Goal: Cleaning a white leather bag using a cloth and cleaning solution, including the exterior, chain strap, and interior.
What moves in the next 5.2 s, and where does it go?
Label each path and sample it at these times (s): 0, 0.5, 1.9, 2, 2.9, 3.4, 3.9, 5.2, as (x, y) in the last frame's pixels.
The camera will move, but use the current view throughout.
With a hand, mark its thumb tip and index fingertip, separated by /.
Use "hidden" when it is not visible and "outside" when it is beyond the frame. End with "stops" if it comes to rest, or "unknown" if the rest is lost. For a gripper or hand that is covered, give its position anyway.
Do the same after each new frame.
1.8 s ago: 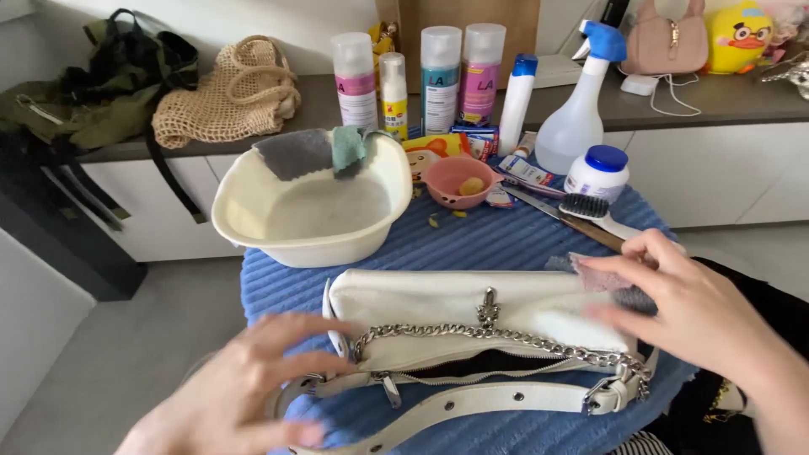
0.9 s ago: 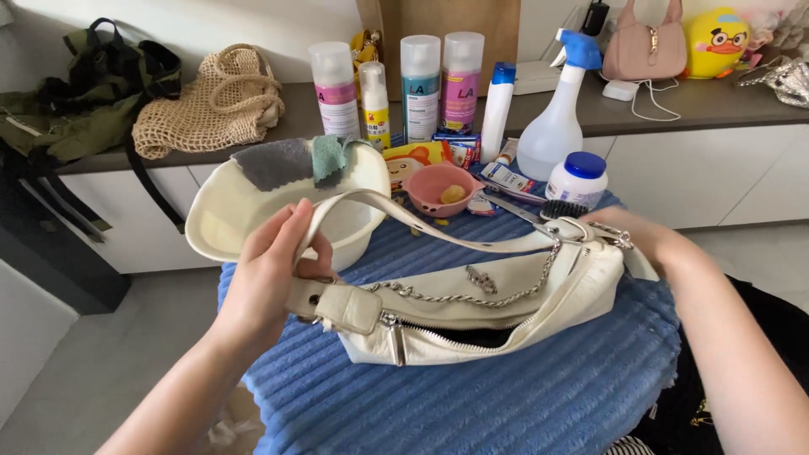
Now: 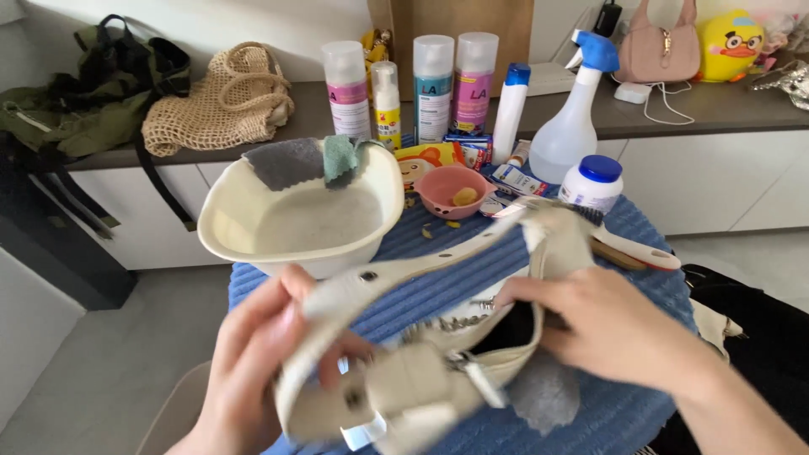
white leather bag with chain strap: (449, 354) (598, 354) (495, 359) (496, 359) (506, 360) (511, 354) (501, 357) (493, 346)
grey and pink cleaning cloth: (544, 389) hidden (534, 335) (529, 341) (499, 252) (496, 268) (467, 259) (543, 337)
left hand: (298, 309)/(316, 328) (394, 299)/(370, 225) (405, 350)/(389, 258) (399, 363)/(383, 258) (378, 294)/(389, 257) (401, 299)/(372, 248) (415, 187)/(403, 207) (396, 318)/(399, 301)
right hand: (538, 325)/(491, 309) (582, 248)/(558, 264) (515, 374)/(482, 318) (508, 391)/(483, 331) (469, 237)/(470, 219) (514, 270)/(498, 243) (507, 296)/(509, 209) (534, 281)/(520, 247)

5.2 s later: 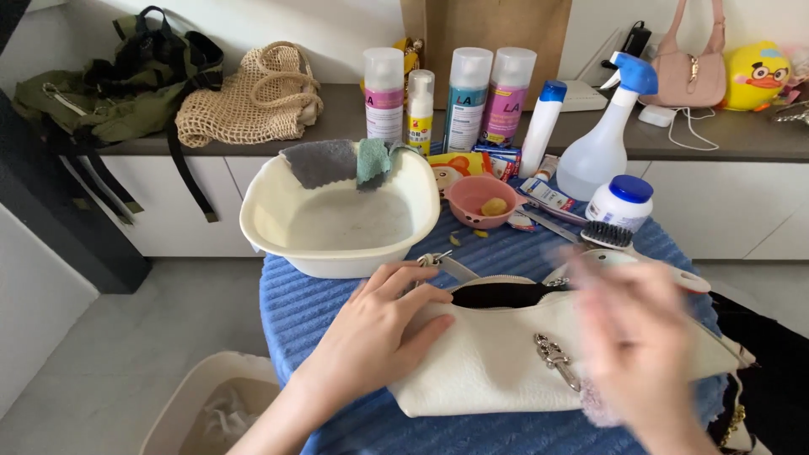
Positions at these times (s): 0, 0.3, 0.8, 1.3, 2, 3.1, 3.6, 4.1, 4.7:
white leather bag with chain strap: (537, 354) (553, 353) (535, 365) (552, 359) (546, 368) (533, 329) (527, 334) stops
grey and pink cleaning cloth: (597, 348) (497, 339) (594, 366) (462, 342) (622, 340) (608, 251) (653, 275) (607, 257) (609, 269)
left hand: (445, 319)/(446, 302) (452, 406)/(445, 312) (446, 424)/(441, 310) (441, 423)/(428, 308) (537, 342)/(500, 310) (524, 288)/(507, 278) (524, 292)/(509, 282) (526, 294)/(508, 287) (530, 297)/(509, 288)
right hand: (588, 292)/(577, 257) (464, 400)/(448, 334) (566, 366)/(536, 372) outside/(430, 372) (608, 427)/(578, 352) (578, 326)/(583, 256) (644, 289)/(625, 292) (591, 311)/(571, 271) (604, 327)/(575, 293)

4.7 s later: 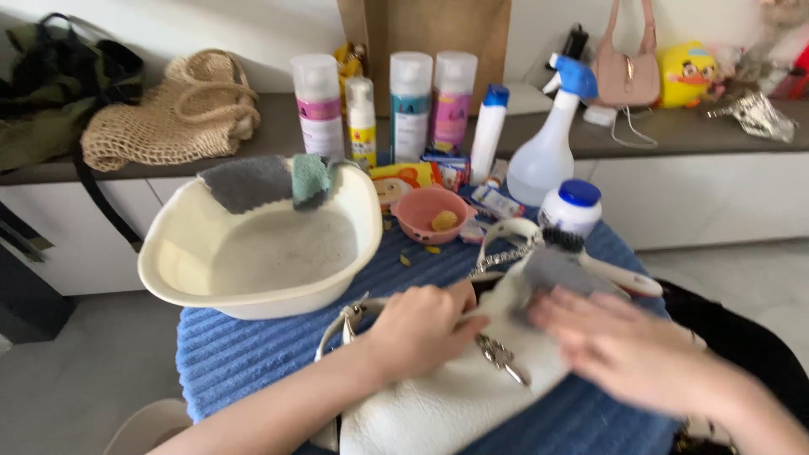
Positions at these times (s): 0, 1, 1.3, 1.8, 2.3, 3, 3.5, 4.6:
grey and pink cleaning cloth: (562, 284) (594, 291) (537, 314) (562, 311) (567, 316) (559, 354) (553, 298) (566, 313)
right hand: (562, 348)/(530, 312) (604, 306)/(592, 282) (532, 440)/(527, 343) (512, 426)/(503, 335) (507, 428)/(517, 338) (527, 453)/(527, 374) (507, 382)/(511, 302) (587, 326)/(577, 319)

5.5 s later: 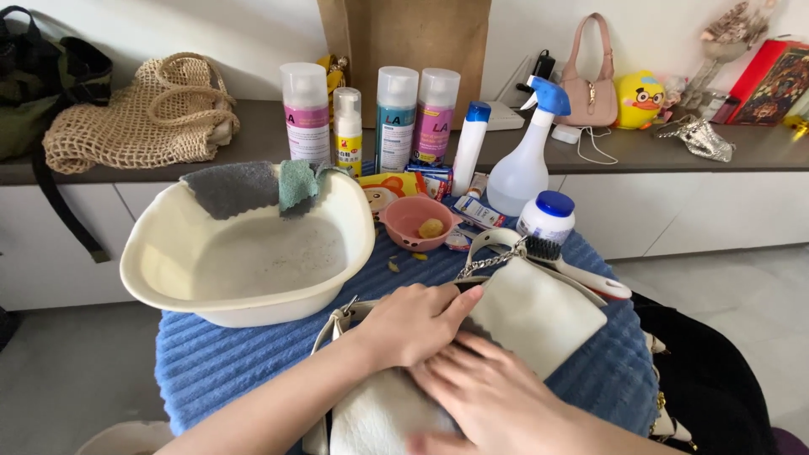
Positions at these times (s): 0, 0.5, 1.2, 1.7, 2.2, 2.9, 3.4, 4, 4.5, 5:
white leather bag with chain strap: (474, 356) (474, 356) (474, 342) (479, 335) (473, 346) (469, 346) (472, 353) (473, 349) (459, 373) (475, 365)
grey and pink cleaning cloth: (468, 348) (436, 395) (440, 365) (353, 374) (351, 376) (491, 380) (559, 329) (593, 311) (524, 276) (389, 362)
left hand: (479, 291)/(449, 327) (484, 297)/(451, 329) (479, 297)/(470, 310) (461, 265)/(464, 320) (465, 291)/(471, 304) (464, 334)/(467, 327) (460, 342)/(468, 327) (387, 436)/(414, 417) (351, 378)/(362, 359) (334, 395)/(353, 374)
right hand: (412, 448)/(409, 364) (455, 438)/(423, 424) (451, 405)/(418, 400) (386, 415)/(336, 393) (382, 420)/(348, 405) (510, 408)/(494, 406) (557, 354)/(546, 350) (601, 350)/(579, 317) (550, 286)/(527, 260) outside/(322, 425)

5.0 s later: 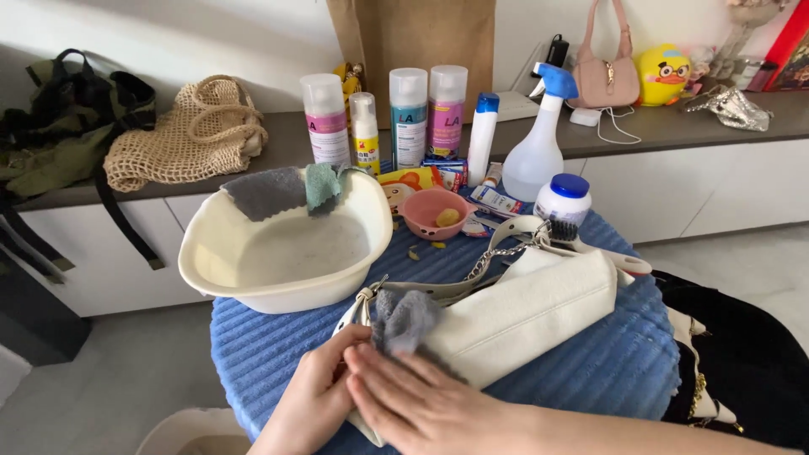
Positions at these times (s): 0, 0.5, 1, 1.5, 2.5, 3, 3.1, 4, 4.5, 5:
white leather bag with chain strap: (487, 331) (475, 344) (475, 343) (477, 327) (475, 344) (476, 329) (469, 337) (481, 321) (473, 333) (490, 317)
grey and pink cleaning cloth: (407, 329) (484, 314) (558, 288) (382, 354) (540, 298) (403, 334) (459, 298) (418, 324) (560, 270) (390, 346)
left hand: (362, 362)/(378, 345) (372, 351)/(392, 341) (375, 348)/(395, 341) (356, 338)/(377, 311) (400, 377)/(400, 350) (387, 365)/(362, 380) (391, 374)/(395, 349) (393, 378)/(391, 356) (397, 373)/(398, 351) (390, 375)/(386, 356)
right hand: (384, 430)/(350, 382) (464, 379)/(448, 306) (490, 339)/(535, 272) (353, 447)/(323, 409) (469, 404)/(497, 312) (446, 421)/(405, 378) (482, 360)/(448, 314) (448, 415)/(411, 360) (549, 326)/(553, 263) (435, 404)/(401, 373)

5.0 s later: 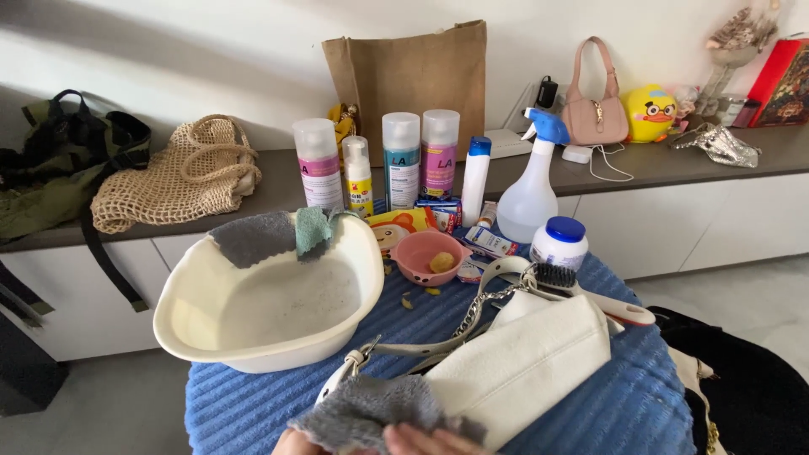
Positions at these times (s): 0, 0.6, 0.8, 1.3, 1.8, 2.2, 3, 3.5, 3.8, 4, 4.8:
white leather bag with chain strap: (487, 377) (466, 385) (475, 378) (479, 373) (478, 387) (472, 395) (468, 406) (467, 407) (470, 397) (465, 409) (468, 412)
grey and pink cleaning cloth: (379, 411) (546, 318) (501, 331) (463, 351) (449, 368) (509, 347) (468, 358) (531, 357) (388, 399) (440, 352) (481, 409)
left hand: (379, 445)/(375, 422) (383, 431)/(391, 412) (384, 429)/(388, 413) (379, 438)/(385, 410) (372, 440)/(381, 419) (369, 440)/(380, 412) (367, 449)/(384, 417) (369, 449)/(385, 418) (362, 452)/(370, 432) (366, 452)/(380, 423) outside/(351, 453)
right hand: outside/(391, 444) (520, 369)/(531, 305) (455, 403)/(459, 330) (474, 424)/(454, 377) (440, 430)/(427, 400) (484, 431)/(488, 356) (494, 441)/(464, 386) outside/(473, 372) outside (456, 435)/(421, 379) outside/(451, 434)

